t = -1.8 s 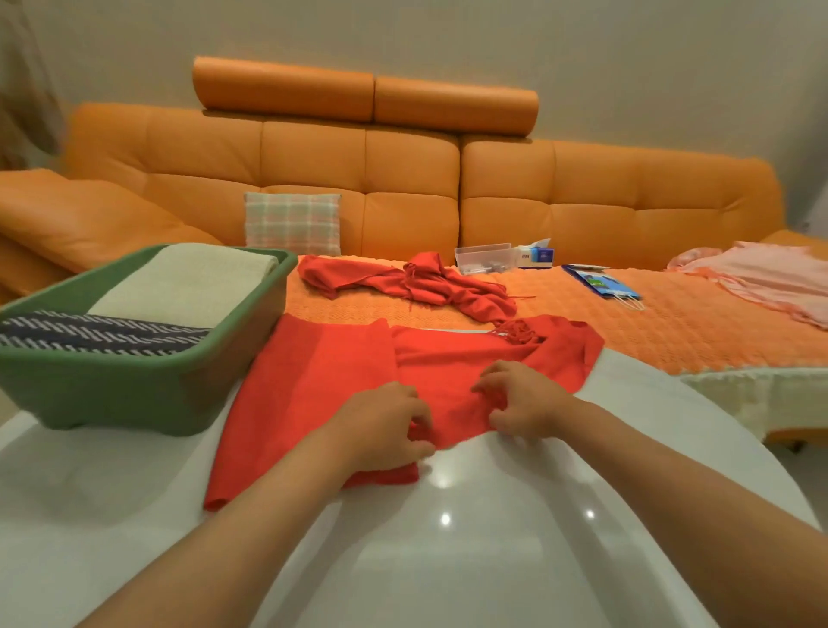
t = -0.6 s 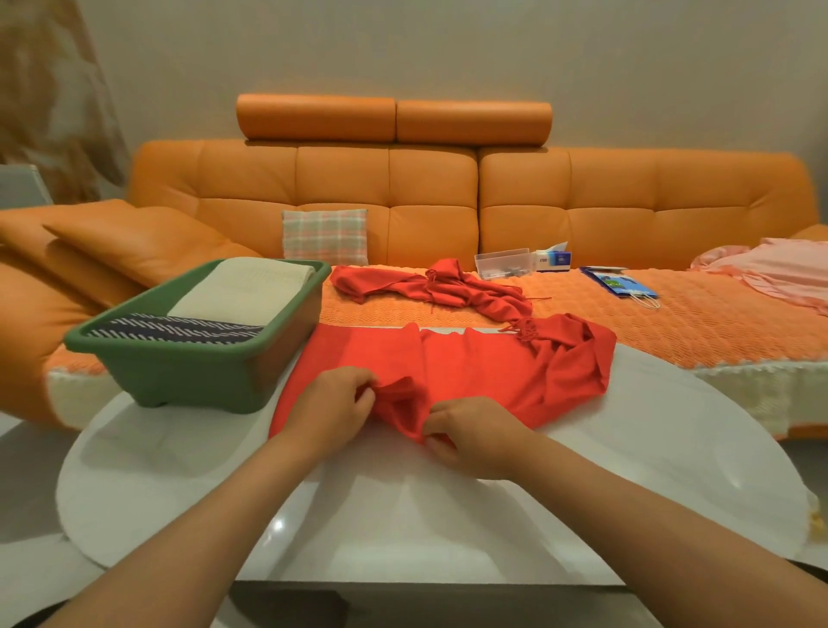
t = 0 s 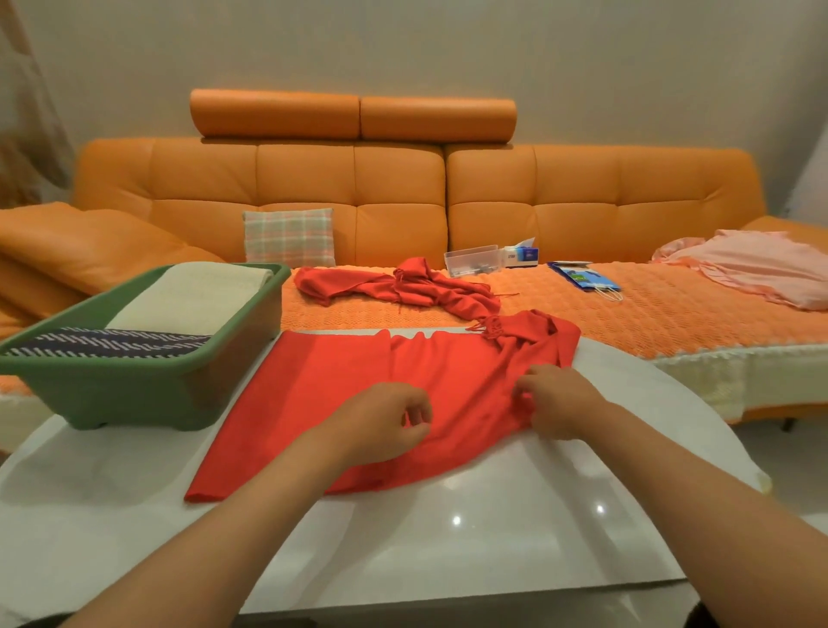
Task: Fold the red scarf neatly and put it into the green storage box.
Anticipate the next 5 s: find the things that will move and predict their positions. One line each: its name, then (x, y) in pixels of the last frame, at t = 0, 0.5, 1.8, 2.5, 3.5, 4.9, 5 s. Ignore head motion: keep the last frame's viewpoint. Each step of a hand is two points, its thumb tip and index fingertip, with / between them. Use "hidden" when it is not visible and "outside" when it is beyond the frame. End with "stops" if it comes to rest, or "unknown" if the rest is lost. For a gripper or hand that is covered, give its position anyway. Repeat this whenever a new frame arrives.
red fringed scarf: (395, 375) (406, 396) (451, 419) (443, 420) (441, 410) (463, 412) (464, 412)
left hand: (424, 427)/(426, 426) (517, 430)/(516, 432) (488, 343)/(495, 340) (486, 360)/(489, 356) (488, 348)/(492, 342) (509, 315)/(509, 316) (498, 303)/(501, 294)
right hand: (534, 410)/(513, 401) (562, 389)/(564, 394) (580, 323)/(579, 322) (551, 368)/(534, 366) (539, 336)/(524, 331) (577, 306)/(575, 308) (584, 302)/(577, 297)

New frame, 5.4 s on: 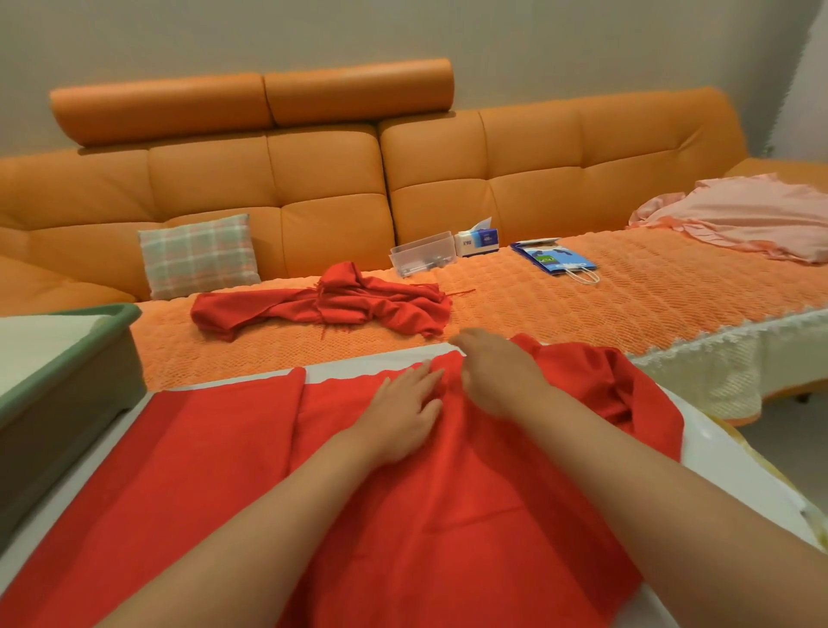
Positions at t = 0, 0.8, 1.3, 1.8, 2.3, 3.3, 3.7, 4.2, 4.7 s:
red fringed scarf: (382, 486) (370, 480) (340, 472) (336, 526) (360, 520) (449, 512) (449, 519) (485, 475) (442, 473)
left hand: (438, 398)/(445, 369) (353, 381)/(347, 361) (340, 568)/(330, 475) outside/(311, 518) (29, 619)/outside (397, 475)/(423, 465) (315, 582)/(336, 561) (312, 465)/(312, 395) (307, 335)/(325, 306)
right hand: (466, 358)/(452, 327) (448, 393)/(454, 355) (361, 485)/(371, 424) (436, 551)/(437, 471) outside/(203, 553) (438, 457)/(467, 443) (484, 477)/(482, 428) (338, 463)/(375, 414) (467, 357)/(471, 356)

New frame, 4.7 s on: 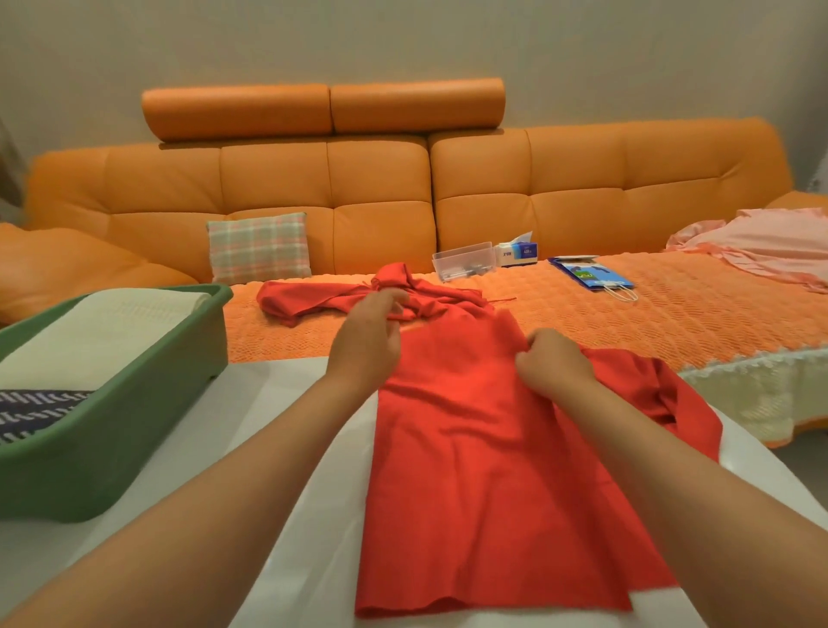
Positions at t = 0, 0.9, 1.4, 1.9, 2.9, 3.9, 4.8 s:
red fringed scarf: (498, 453) (504, 453) (486, 444) (487, 442) (540, 431) (321, 476) (351, 496)
left hand: (389, 322)/(407, 299) (376, 348)/(383, 329) (411, 384)/(373, 350) (403, 387)/(397, 357) (450, 468)/(444, 417) (271, 498)/(247, 452) (498, 559)/(500, 559)
right hand: (523, 355)/(525, 355) (494, 355)/(483, 339) (388, 354)/(392, 355) (436, 331)/(422, 319) (450, 427)/(453, 392) (316, 549)/(328, 478) (635, 503)/(611, 487)

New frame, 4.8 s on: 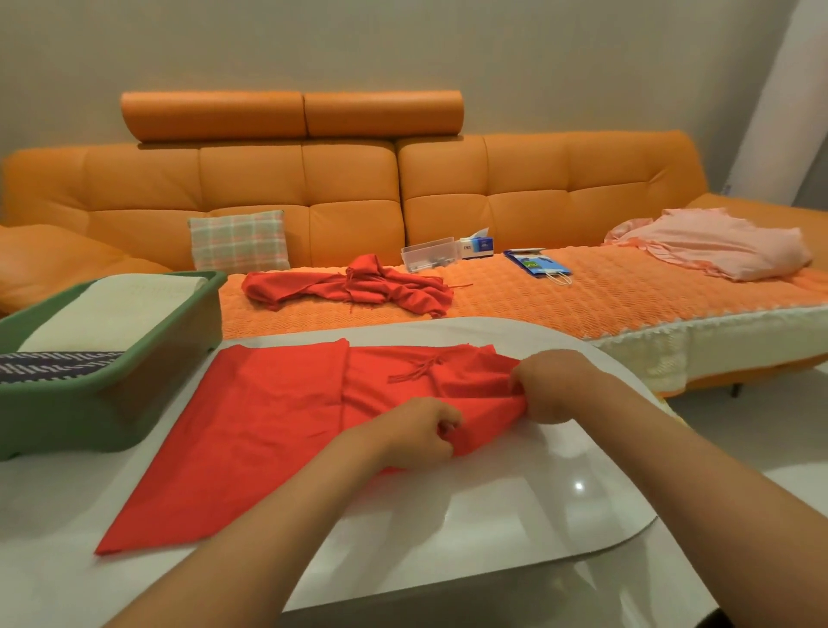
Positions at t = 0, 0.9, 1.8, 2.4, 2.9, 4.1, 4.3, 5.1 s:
red fringed scarf: (336, 414) (406, 428) (425, 419) (393, 403) (381, 413) (335, 404) (323, 404) (372, 424)
left hand: (441, 447)/(442, 447) (456, 372)/(472, 361) (493, 363)/(478, 333) (603, 451)/(602, 404) (545, 390)/(553, 369) (391, 441)/(393, 449) (398, 409)/(399, 414) (381, 321)/(382, 332)
right hand: (536, 409)/(524, 403) (625, 371)/(623, 362) (495, 364)/(500, 339) (605, 390)/(624, 358) (589, 352)/(599, 356) (449, 452)/(435, 446) (485, 374)/(463, 378) (454, 334)/(447, 314)

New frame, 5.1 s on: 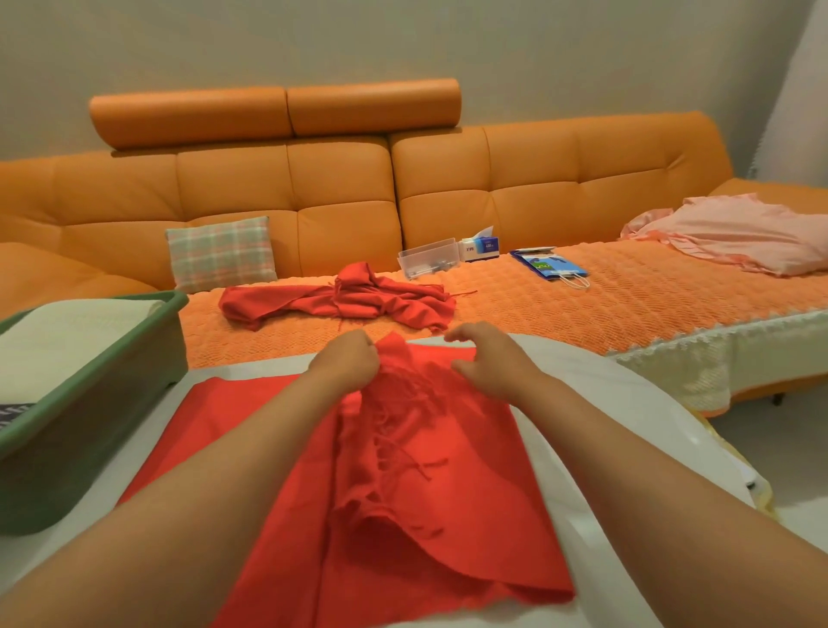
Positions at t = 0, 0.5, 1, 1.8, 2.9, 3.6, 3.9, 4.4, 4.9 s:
red fringed scarf: (356, 479) (345, 475) (326, 502) (318, 497) (356, 487) (342, 482) (321, 494) (313, 493) (329, 483)
left hand: (365, 348)/(367, 360) (348, 364)/(361, 360) (341, 447)/(396, 443) (312, 553)/(345, 575) (335, 350)/(334, 340) (348, 501)/(351, 488) (336, 539)/(338, 525) (364, 565)/(335, 566) (396, 539)/(399, 482)
right hand: (454, 362)/(445, 337) (440, 395)/(439, 365) (427, 411)/(425, 400) (485, 585)/(473, 586) (458, 352)/(461, 354) (413, 400)/(404, 367) (364, 521)/(383, 481) (467, 530)/(449, 543) (484, 485)/(473, 450)

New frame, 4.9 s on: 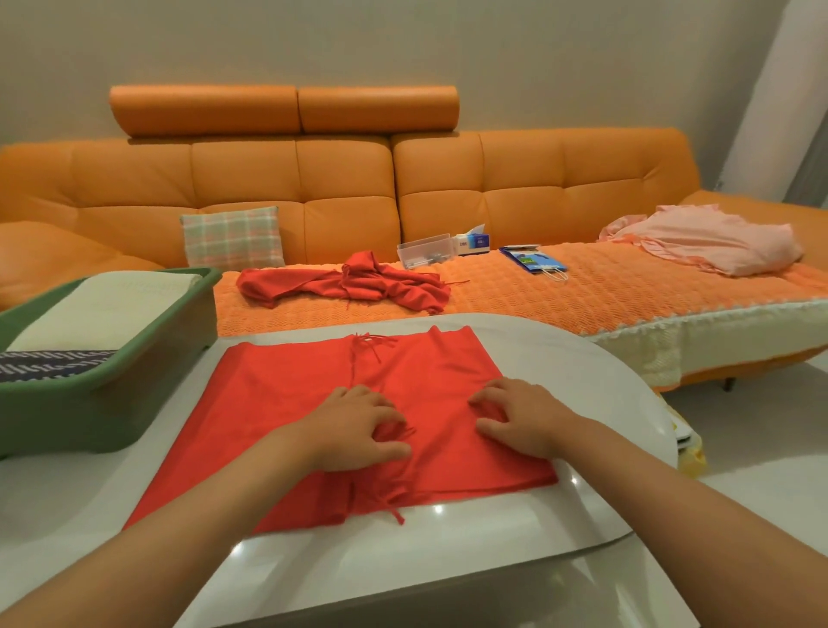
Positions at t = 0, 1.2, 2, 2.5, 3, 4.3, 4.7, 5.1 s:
red fringed scarf: (356, 414) (326, 444) (274, 435) (340, 429) (345, 409) (359, 405) (354, 410) (363, 414)
left hand: (410, 448)/(410, 416) (329, 403)/(353, 405) (213, 438)/(223, 421) (255, 429)/(301, 411) (258, 420)/(293, 408) (246, 427)/(277, 415) (249, 454)/(259, 456) (342, 367)/(355, 346)
right hand: (475, 418)/(467, 396) (399, 311)/(394, 324) (274, 391)/(278, 372) (355, 391)/(351, 379) (284, 497)/(298, 418) (435, 426)/(395, 401) (424, 447)/(417, 451) (389, 395)/(374, 369)

